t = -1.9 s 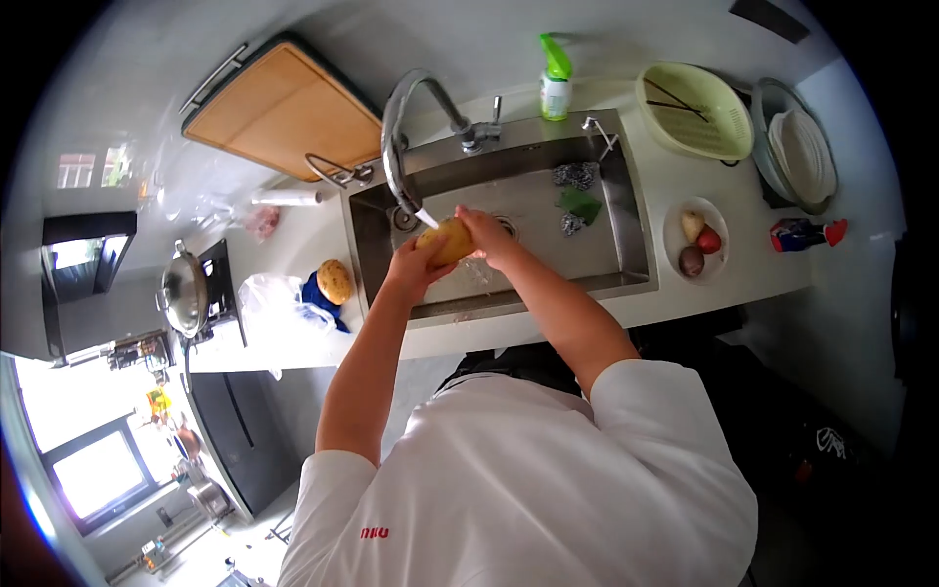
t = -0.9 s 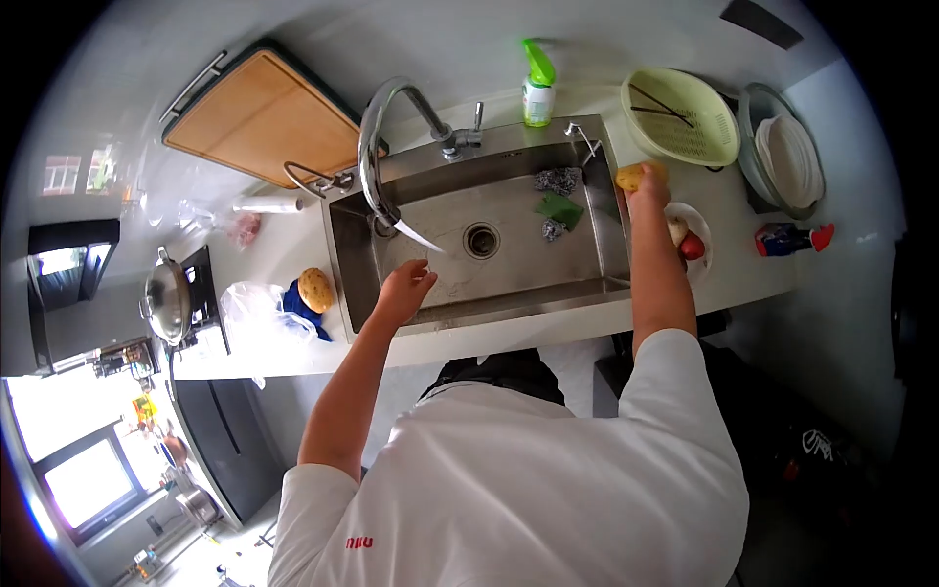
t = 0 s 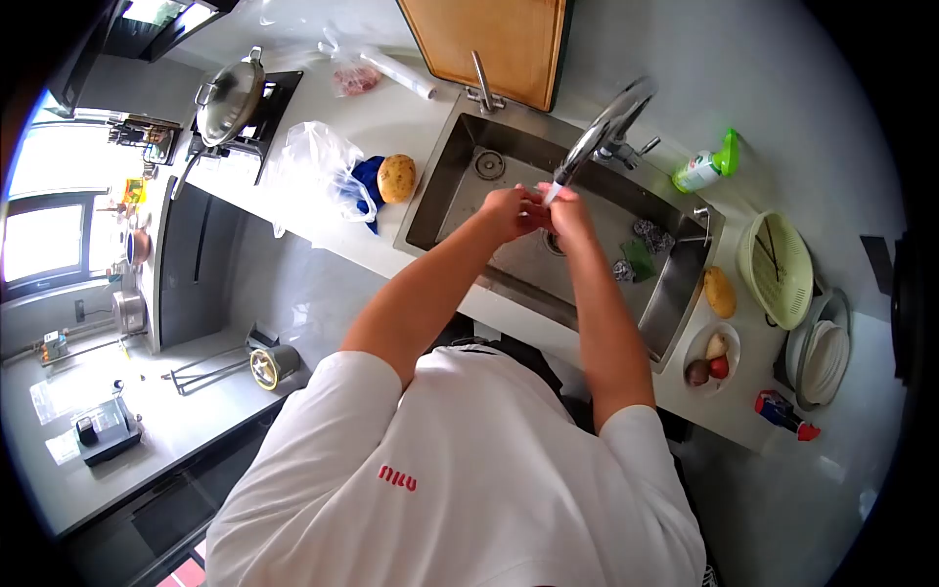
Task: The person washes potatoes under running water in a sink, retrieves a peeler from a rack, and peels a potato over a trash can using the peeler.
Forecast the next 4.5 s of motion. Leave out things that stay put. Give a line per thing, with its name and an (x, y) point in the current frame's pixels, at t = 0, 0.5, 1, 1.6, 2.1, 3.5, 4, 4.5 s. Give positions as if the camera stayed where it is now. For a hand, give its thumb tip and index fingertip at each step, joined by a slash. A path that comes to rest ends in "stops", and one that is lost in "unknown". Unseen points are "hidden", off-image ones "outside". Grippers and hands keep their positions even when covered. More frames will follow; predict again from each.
speckled oval potato: (396, 178) (397, 172) (451, 193) (530, 228) (413, 235) (202, 407) (159, 370) (145, 356)
left hand: (527, 189)/(536, 197) (415, 189)/(384, 171) (428, 183)/(403, 152) (537, 243)/(528, 222) (393, 281)/(396, 233) (186, 409)/(197, 406) (146, 370)/(156, 369) (134, 356)/(145, 356)
right hand: (546, 191)/(536, 187) (628, 149)/(638, 136) (565, 269)/(578, 243) (578, 242)/(558, 230) (559, 253)/(564, 253) (124, 257)/(125, 254) (110, 141)/(110, 138) (116, 143)/(117, 144)

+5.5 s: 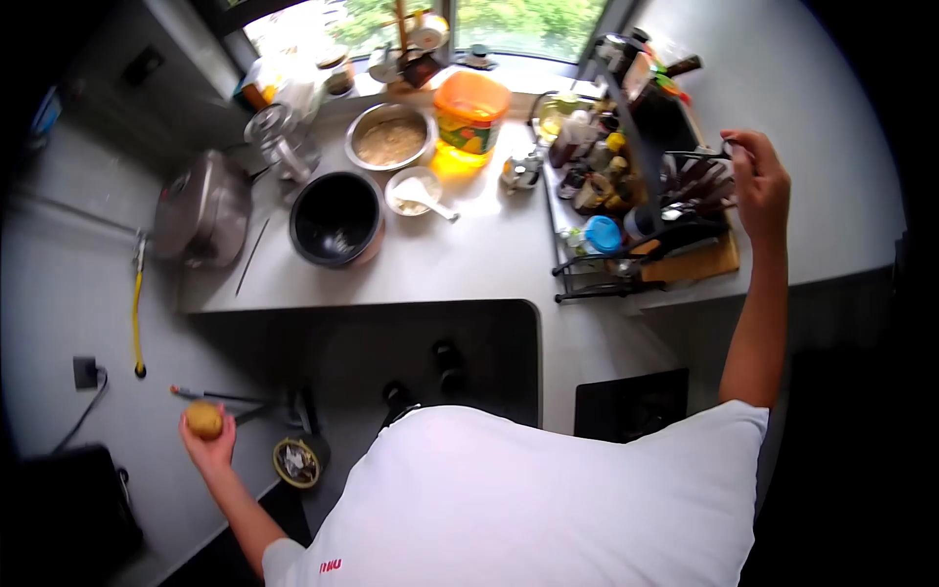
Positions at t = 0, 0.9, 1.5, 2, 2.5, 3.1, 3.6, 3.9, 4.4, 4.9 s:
speckled oval potato: (204, 420) (242, 530) (264, 519) (284, 493) (286, 480) (290, 480) stops
metal vegetable peeler: (701, 154) (265, 498) (255, 495) (268, 468) (279, 474) (278, 472) (273, 464) (273, 466) (279, 476) (274, 468)
left hand: (182, 412)/(200, 405) (233, 537)/(236, 514) (260, 526)/(259, 509) (280, 501)/(277, 487) (281, 487)/(280, 478) stops
right hand: (737, 144)/(732, 139) (251, 502)/(249, 494) (251, 493)/(255, 494) (266, 469)/(266, 468) (281, 477)/(279, 476) (275, 471)/(276, 472) (276, 467)/(275, 466) (274, 469)/(274, 467) (280, 478)/(278, 477) (274, 469)/(273, 469)

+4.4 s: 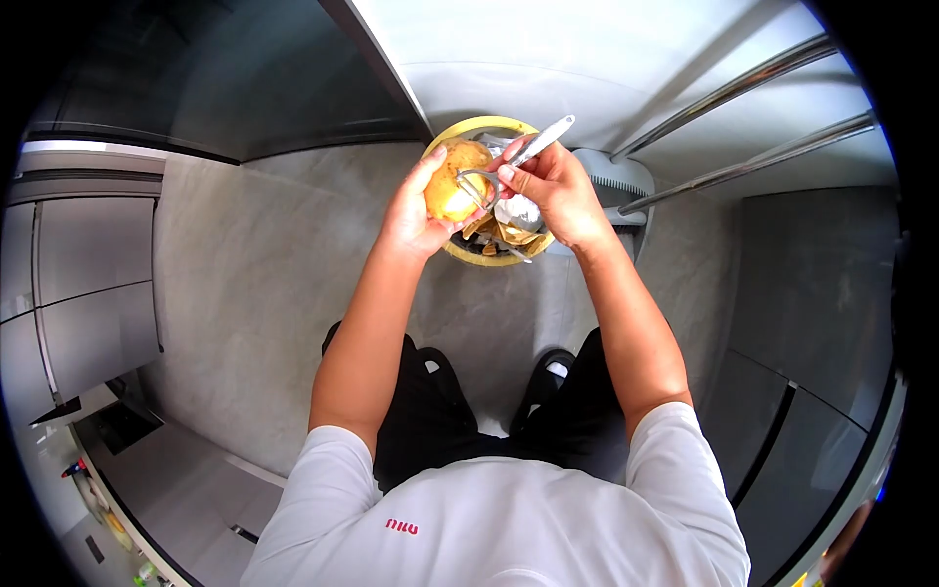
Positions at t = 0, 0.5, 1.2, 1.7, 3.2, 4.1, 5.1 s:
metal vegetable peeler: (514, 161) (526, 139) (497, 159) (519, 137) (507, 155) (504, 149) (484, 178)
left hand: (439, 147)/(468, 151) (433, 156)/(470, 162) (418, 147)/(441, 150) (437, 157)/(461, 163) (433, 148)/(452, 151) (430, 144)/(456, 152) (434, 144)/(473, 150)
right hand: (504, 168)/(507, 157) (522, 140)/(521, 134) (484, 170)/(487, 159) (511, 141)/(510, 133) (498, 164)/(498, 157) (498, 156)/(497, 146) (469, 198)/(471, 183)

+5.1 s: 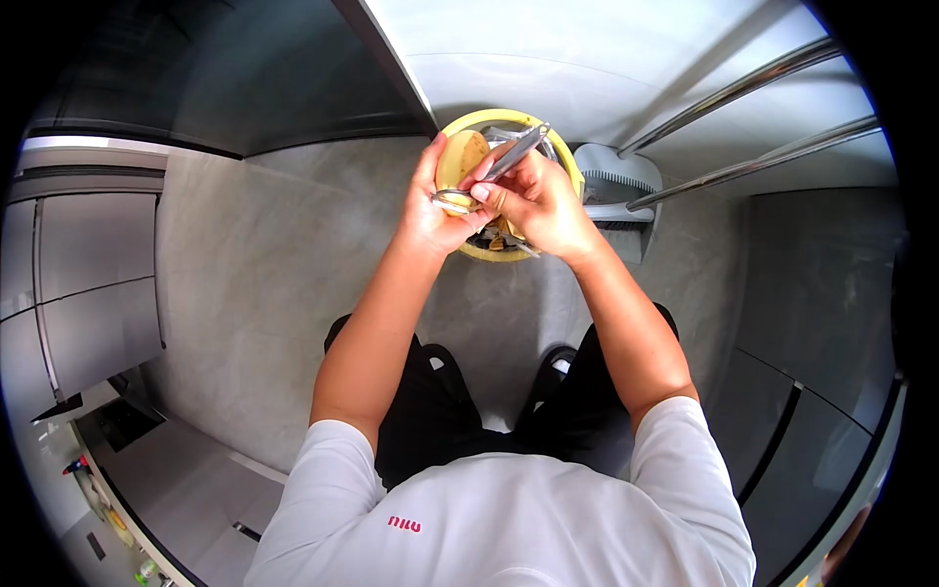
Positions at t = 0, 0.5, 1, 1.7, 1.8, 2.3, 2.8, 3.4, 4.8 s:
speckled oval potato: (461, 169) (466, 182) (446, 171) (459, 176) (450, 171) (464, 184) (451, 174) (456, 187) (471, 194)
metal vegetable peeler: (493, 170) (529, 138) (545, 122) (509, 145) (486, 162) (530, 127) (528, 135) (555, 124) (529, 137)
left hand: (441, 136)/(482, 142) (448, 139)/(489, 151) (403, 135)/(470, 143) (435, 140)/(475, 147) (425, 137)/(466, 142) (443, 147)/(488, 153) (414, 134)/(473, 143) (432, 154)/(484, 144) (484, 230)/(476, 150)
right hand: (478, 190)/(479, 175) (526, 137)/(523, 130) (527, 125)/(532, 121) (497, 155)/(498, 149) (478, 171)/(476, 163) (525, 129)/(522, 125) (515, 143)/(514, 132) (541, 121)/(544, 117) (525, 138)/(521, 134)

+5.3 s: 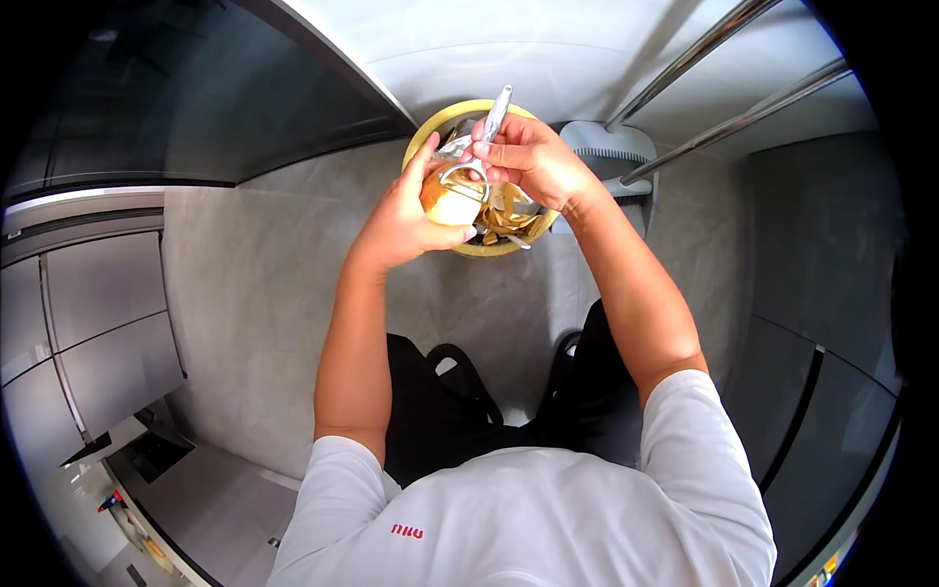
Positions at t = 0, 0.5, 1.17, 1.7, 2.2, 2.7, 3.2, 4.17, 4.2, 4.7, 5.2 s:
speckled oval potato: (452, 195) (451, 197) (458, 196) (446, 190) (428, 173) (428, 174) (437, 182) (408, 182) (408, 181) (438, 185) (428, 184)
metal vegetable peeler: (483, 145) (505, 128) (501, 134) (505, 123) (504, 128) (481, 151) (480, 139) (514, 112) (514, 113) (476, 147) (505, 126)
left hand: (466, 230)/(437, 139) (472, 235)/(435, 142) (477, 233)/(440, 138) (443, 195)/(457, 153) (386, 136)/(448, 140) (391, 146)/(438, 139) (411, 141)/(460, 145) (406, 151)/(413, 144) (407, 152)/(409, 144) (406, 143)/(456, 150) (391, 145)/(445, 147)
right hand: (479, 145)/(472, 141) (498, 131)/(496, 126) (496, 134)/(495, 129) (508, 117)/(501, 118) (498, 136)/(500, 130) (471, 164)/(469, 154) (475, 144)/(470, 142) (503, 115)/(504, 111) (502, 115)/(503, 111) (471, 150)/(464, 144) (497, 133)/(496, 127)

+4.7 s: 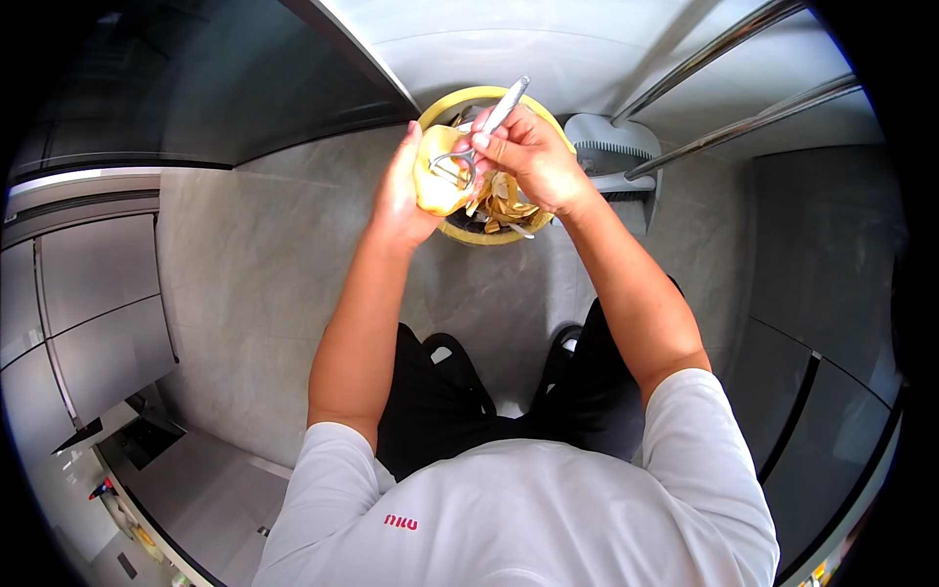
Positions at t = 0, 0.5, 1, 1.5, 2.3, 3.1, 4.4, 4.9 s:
metal vegetable peeler: (484, 132) (514, 113) (487, 135) (517, 113) (478, 133) (533, 95) (491, 132) (524, 97)
left hand: (412, 125)/(463, 135) (397, 126)/(452, 131) (414, 126)/(442, 126) (431, 133)/(457, 131) (412, 130)/(439, 130) (414, 125)/(433, 122) (429, 121)/(460, 126) (401, 128)/(465, 136)
right hand: (479, 134)/(472, 128) (505, 120)/(505, 114) (474, 146)/(472, 140) (515, 112)/(511, 109) (467, 144)/(463, 138) (520, 99)/(516, 94) (488, 138)/(482, 132) (511, 105)/(512, 102)

